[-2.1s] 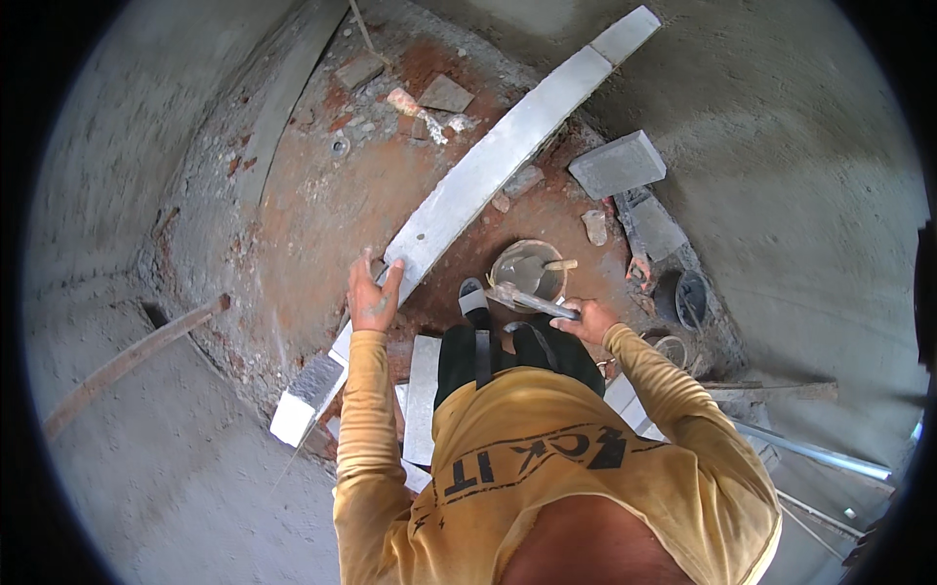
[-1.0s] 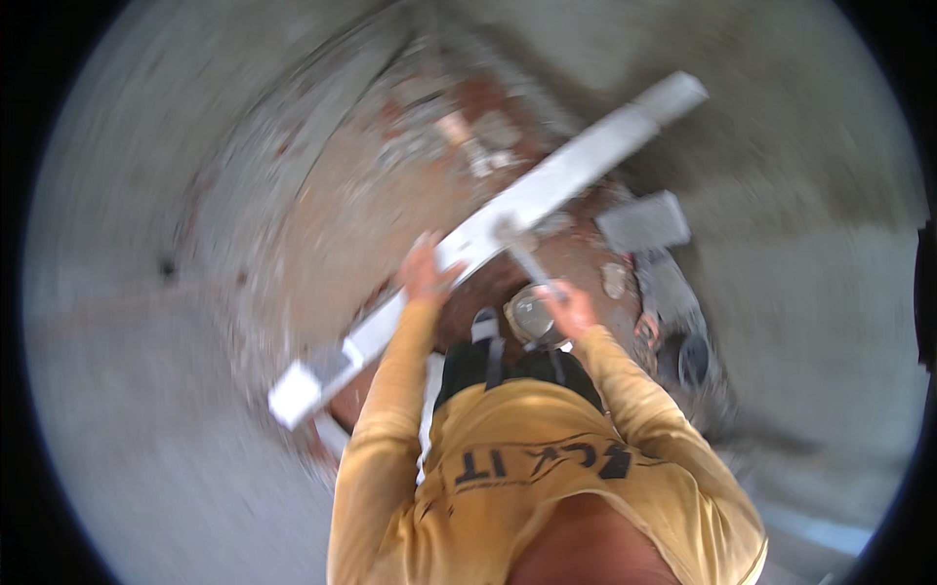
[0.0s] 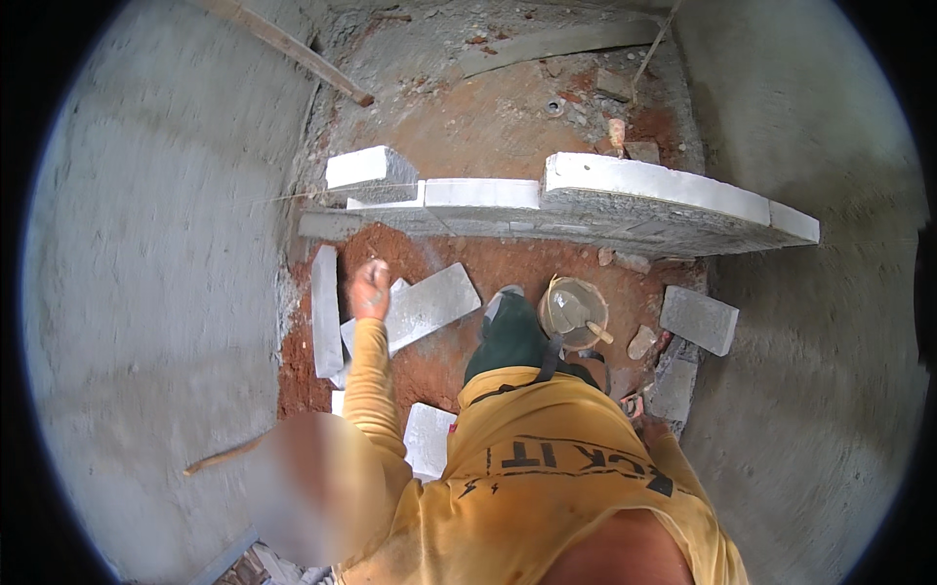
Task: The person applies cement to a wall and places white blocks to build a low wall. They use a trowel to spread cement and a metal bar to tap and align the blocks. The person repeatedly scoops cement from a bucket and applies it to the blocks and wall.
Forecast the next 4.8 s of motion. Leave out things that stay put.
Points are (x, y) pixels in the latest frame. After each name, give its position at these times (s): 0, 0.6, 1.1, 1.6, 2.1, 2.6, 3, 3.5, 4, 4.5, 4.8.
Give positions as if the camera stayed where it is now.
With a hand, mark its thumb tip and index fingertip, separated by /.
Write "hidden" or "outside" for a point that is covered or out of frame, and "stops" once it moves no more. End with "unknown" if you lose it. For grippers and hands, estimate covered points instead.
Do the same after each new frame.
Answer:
metal-handled hammer: (635, 409) (606, 432) (576, 437) (561, 447) (525, 456) (484, 520) (542, 410) (558, 415) (583, 411) (608, 407) (608, 424)
small cut white block: (370, 173) (381, 176) (382, 180) (337, 75) (523, 267) (591, 398) (607, 383) stops
left hand: (383, 264)/(378, 263) (385, 188)/(377, 147) (365, 187)/(370, 148) (316, 105)/(300, 54) (559, 356)/(583, 305) (635, 466)/(657, 445) outside outside (355, 563)/(420, 566) (351, 566)/(372, 567) outside
right hand: (641, 419)/(644, 431) (593, 438)/(593, 448) (570, 441)/(568, 452) (555, 454)/(555, 463) (537, 471)/(533, 479) (488, 527)/(476, 527) (592, 519)/(583, 523) (611, 460)/(608, 466) (574, 454)/(575, 461) (586, 441)/(592, 423) (597, 445)/(599, 450)

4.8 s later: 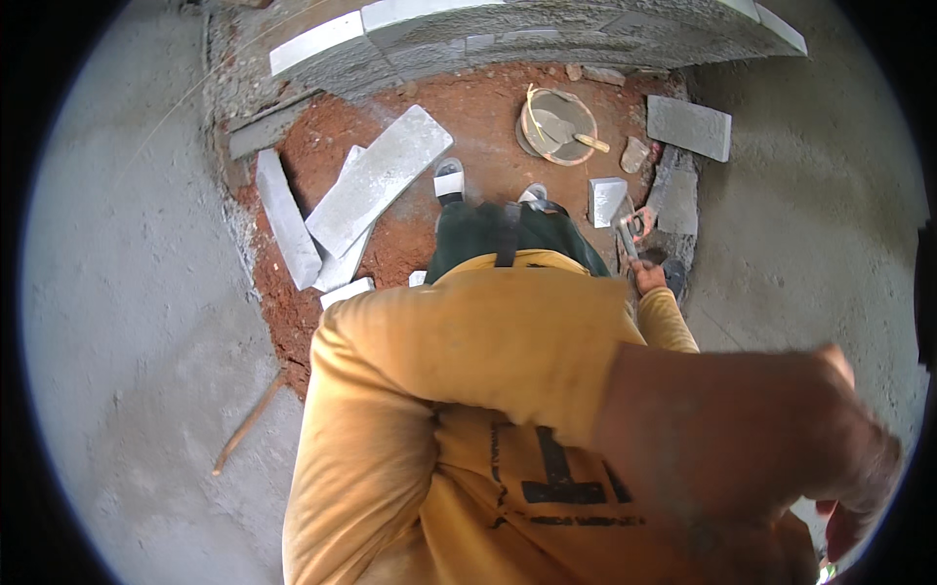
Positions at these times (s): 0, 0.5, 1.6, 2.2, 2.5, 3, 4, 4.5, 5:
metal-handled hammer: (627, 241) (625, 294) (587, 290) (591, 271) (592, 256) (592, 231) stops
right hand: (631, 259)/(632, 266) (635, 299)/(633, 305) (578, 304)/(580, 304) (589, 296)/(587, 296) (596, 274)/(594, 274) (640, 256)/(634, 260) unknown

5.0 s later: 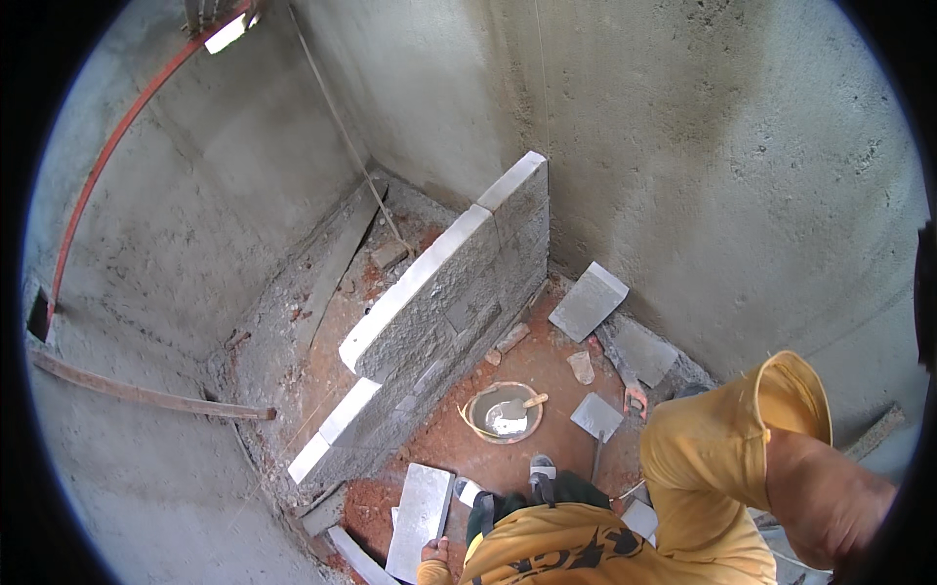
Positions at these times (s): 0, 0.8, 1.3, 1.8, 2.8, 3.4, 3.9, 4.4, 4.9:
left hand: (446, 535)/(444, 540) outside outside outside (482, 579)/(487, 584) outside outside outside (375, 519)/(374, 524)

